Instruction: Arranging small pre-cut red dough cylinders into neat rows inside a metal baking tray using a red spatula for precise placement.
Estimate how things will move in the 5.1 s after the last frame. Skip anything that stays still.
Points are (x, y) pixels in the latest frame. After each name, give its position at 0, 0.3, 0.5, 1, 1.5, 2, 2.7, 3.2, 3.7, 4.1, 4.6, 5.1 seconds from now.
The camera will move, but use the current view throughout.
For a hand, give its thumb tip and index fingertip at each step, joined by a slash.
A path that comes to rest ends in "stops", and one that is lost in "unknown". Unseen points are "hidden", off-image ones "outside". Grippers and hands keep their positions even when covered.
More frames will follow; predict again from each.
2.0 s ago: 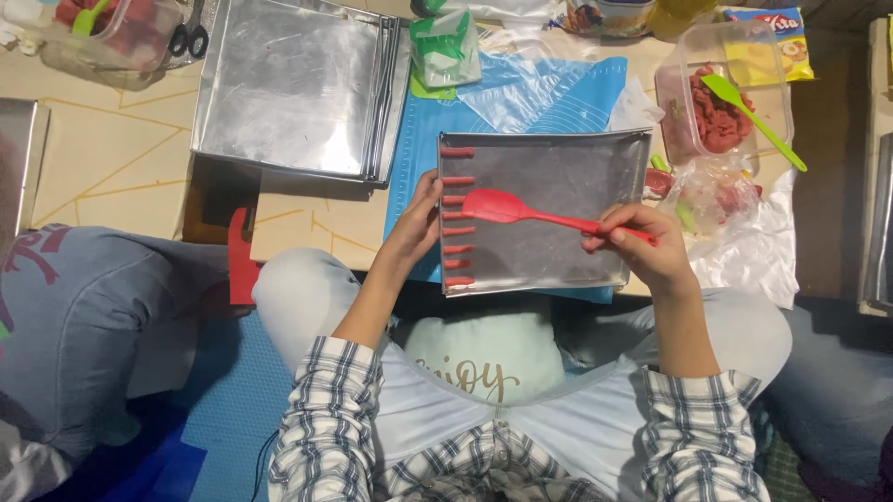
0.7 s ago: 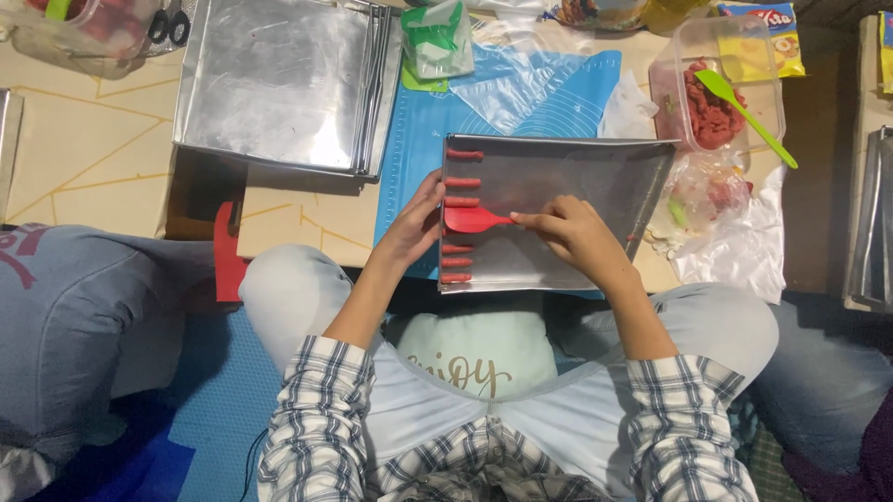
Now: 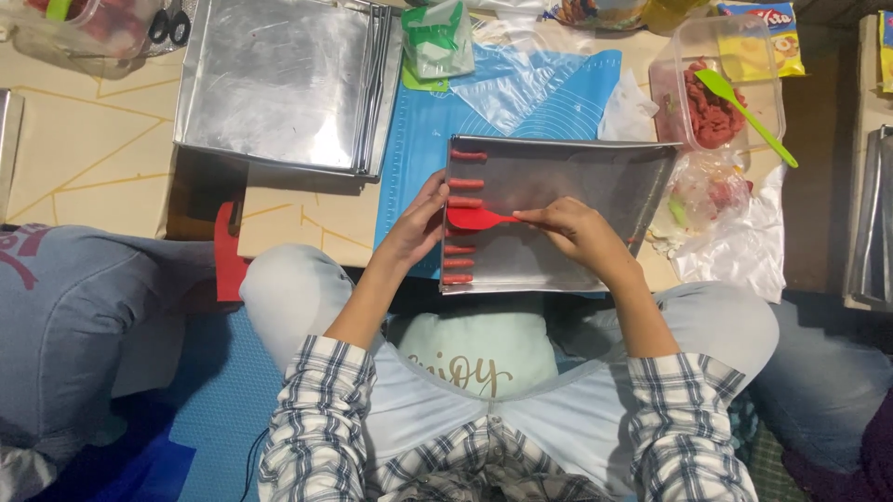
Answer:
metal baking tray with red dough sticks: (551, 215) (553, 217) (553, 217) (549, 224) (545, 228) (545, 228) (544, 224) (543, 226) (542, 225) (538, 226) (558, 236) (575, 161)
red silicone spatula: (530, 219) (532, 219) (535, 219) (535, 214) (534, 212) (534, 213) (530, 218) (529, 220) (529, 220) (536, 219) (557, 203) (558, 210)
left hand: (443, 184)/(460, 168) (444, 184)/(462, 170) (444, 185)/(461, 171) (448, 186)/(464, 174) (447, 186)/(461, 175) (446, 185)/(460, 174) (443, 181)/(458, 169) (443, 182)/(458, 170) (443, 184)/(458, 171) (445, 184)/(458, 178) (490, 244)/(493, 217) (474, 221)/(482, 196)
right hand: (535, 225)/(521, 217) (537, 225)/(522, 216) (539, 227)/(524, 216) (545, 221)/(526, 209) (541, 219)/(525, 209) (541, 221)/(522, 211) (543, 225)/(520, 214) (542, 229)/(520, 218) (542, 229)/(520, 217) (540, 224)/(526, 211) (563, 210)/(550, 190) (570, 231)/(560, 191)

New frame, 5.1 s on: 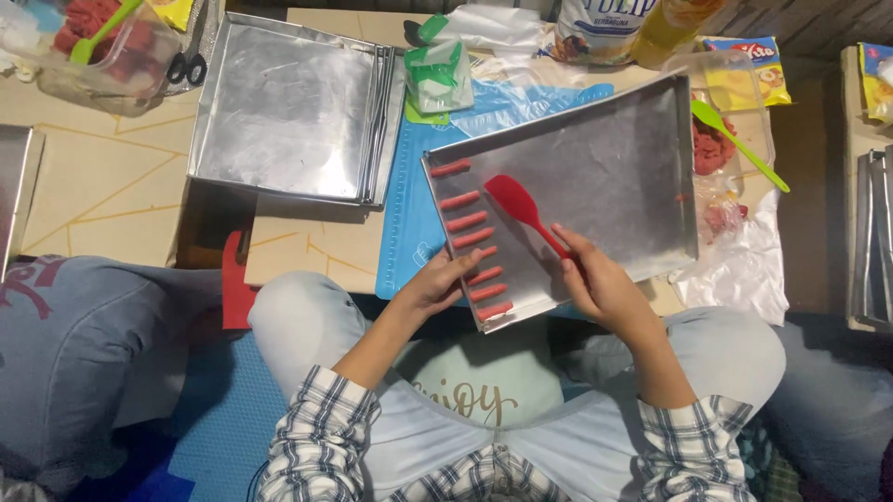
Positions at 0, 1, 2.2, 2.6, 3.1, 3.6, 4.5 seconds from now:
metal baking tray with red dough sticks: (572, 199) (553, 206) (564, 214) (563, 228) (557, 233) (563, 244) (577, 245)
red silicone spatula: (557, 247) (580, 254) (582, 256) (572, 263) (574, 258) (564, 271) (551, 267)
left hand: (475, 255)/(483, 231) (479, 264)/(482, 237) (476, 260)/(482, 229) (463, 241)/(475, 223) (451, 235)/(470, 224) (446, 231)/(473, 228) (454, 232)/(481, 226)
right hand: (569, 267)/(558, 229) (591, 260)/(581, 249) (590, 269)/(578, 258) (579, 270)/(567, 257) (580, 271)/(570, 259) (568, 281)/(555, 267) (562, 276)/(548, 270)

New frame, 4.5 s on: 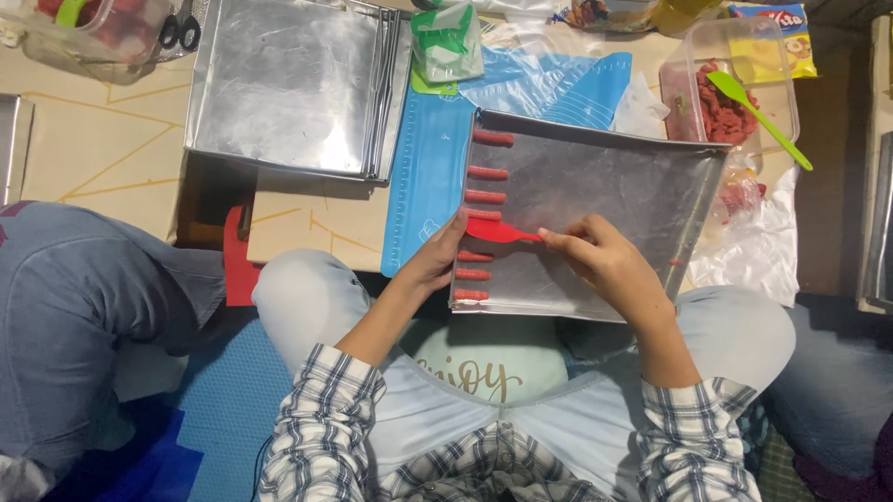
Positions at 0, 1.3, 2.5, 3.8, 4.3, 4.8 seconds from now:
metal baking tray with red dough sticks: (583, 219) (585, 225) (565, 197) (571, 208) (552, 188) (551, 197)
red silicone spatula: (555, 241) (560, 237) (540, 251) (546, 243) (569, 234) (566, 240)
left hand: (454, 205)/(482, 199) (455, 211)/(484, 206) (431, 198)/(466, 186) (460, 210)/(470, 188) (429, 196)/(448, 183) (447, 203)/(460, 185)
right hand: (567, 250)/(552, 245) (568, 245)/(553, 234) (546, 259)/(533, 247) (552, 250)/(537, 238) (567, 242)/(563, 231) (566, 240)/(562, 231)

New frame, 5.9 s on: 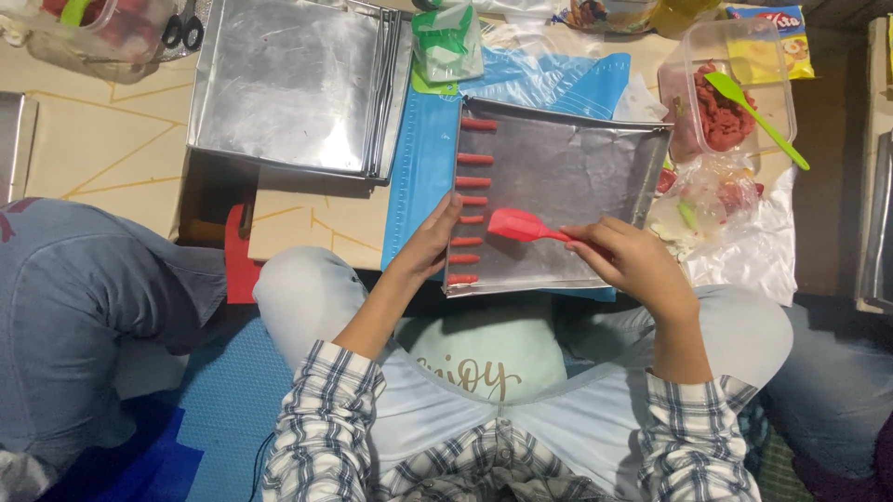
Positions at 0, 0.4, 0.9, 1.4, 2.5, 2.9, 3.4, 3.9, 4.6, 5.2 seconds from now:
metal baking tray with red dough sticks: (554, 198) (557, 195) (566, 216) (566, 218) (557, 217) (559, 210) (563, 204) (551, 182) (543, 187) (543, 186)
red silicone spatula: (572, 238) (607, 242) (638, 242) (583, 252) (555, 265) (569, 268) (566, 270) (569, 261) (549, 268) (545, 266)
left hand: (461, 191)/(464, 180) (432, 186)/(452, 178) (469, 197)/(468, 181) (484, 215)/(479, 196) (479, 215)/(473, 198) (470, 207)/(469, 191) (460, 201)/(465, 182) (440, 187)/(450, 166) (455, 195)/(452, 173) (461, 193)/(453, 165)
right hand: (572, 248)/(570, 234) (619, 249)/(586, 242) (616, 242)/(595, 236) (559, 251)/(566, 239) (549, 268)/(536, 259) (561, 267)/(548, 259) (578, 268)/(560, 260) (559, 265)/(553, 254) (538, 278)/(529, 266) (536, 277)/(524, 266)

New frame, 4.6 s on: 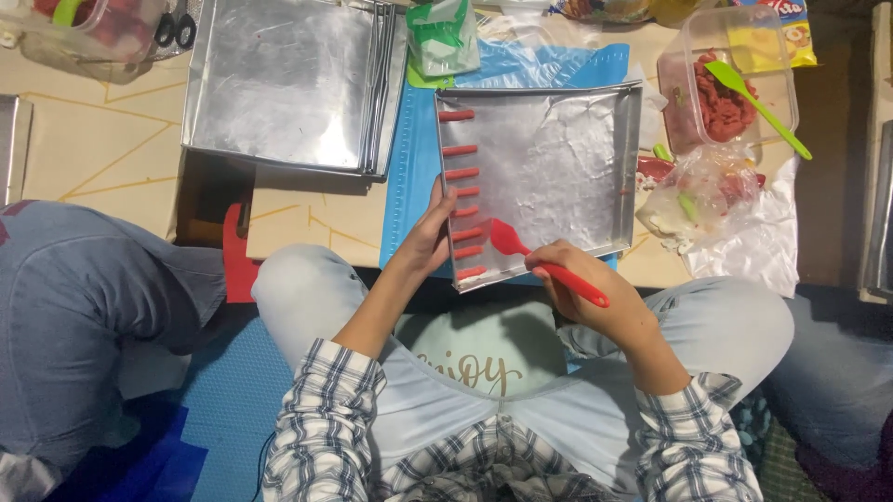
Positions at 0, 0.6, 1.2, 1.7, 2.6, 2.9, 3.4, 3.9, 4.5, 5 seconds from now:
red silicone spatula: (546, 264) (540, 261) (542, 274) (522, 283) (512, 292) (521, 284) (536, 272) (531, 274) (528, 277) (515, 283)
left hand: (450, 191)/(447, 169) (455, 189)/(447, 161) (429, 182)/(439, 161) (441, 187)/(444, 160) (444, 189)/(445, 159) (440, 187)/(441, 159) (440, 187)/(442, 160) (442, 185)/(442, 154) stops
right hand: (534, 274)/(525, 262) (532, 273)/(520, 262) (540, 285)/(526, 274) (519, 296)/(506, 279) (507, 313)/(493, 285) (515, 302)/(506, 278) (532, 279)/(522, 261) (530, 287)/(519, 267) (526, 289)/(516, 268) (511, 305)/(501, 276)

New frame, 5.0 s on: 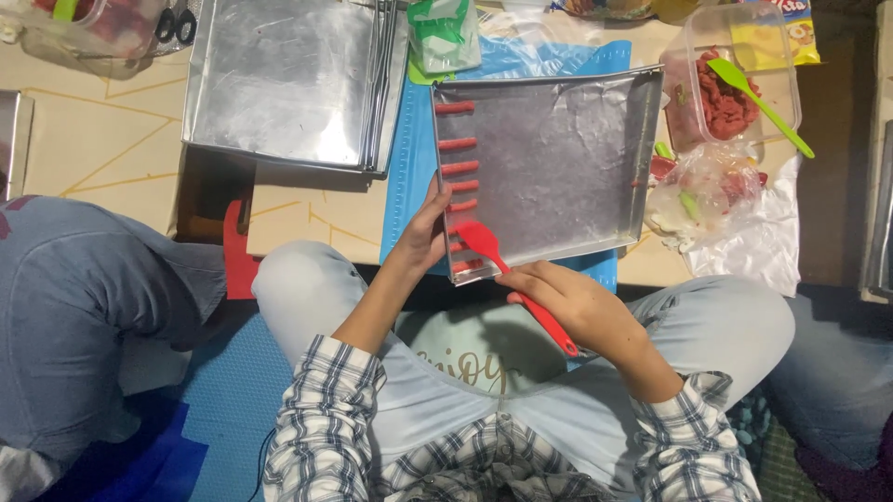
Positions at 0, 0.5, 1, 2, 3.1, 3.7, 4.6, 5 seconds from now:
metal baking tray with red dough sticks: (546, 172) (524, 144) (525, 144) (529, 148) (509, 129) (504, 126) (512, 123) (517, 130)
red silicone spatula: (515, 283) (538, 283) (518, 285) (532, 272) (543, 255) (532, 257) (559, 240) (545, 244)
left hand: (447, 186)/(445, 157) (421, 176)/(424, 149) (423, 176)/(426, 151) (429, 178)/(429, 147) (412, 169)/(415, 139) (406, 164)/(414, 139) stops
right hand: (510, 305)/(500, 276) (529, 294)/(520, 275) (512, 303)/(502, 279) (524, 287)/(522, 270) (534, 268)/(524, 250) (521, 269)/(515, 255) (551, 246)/(538, 235) (539, 246)/(529, 239)

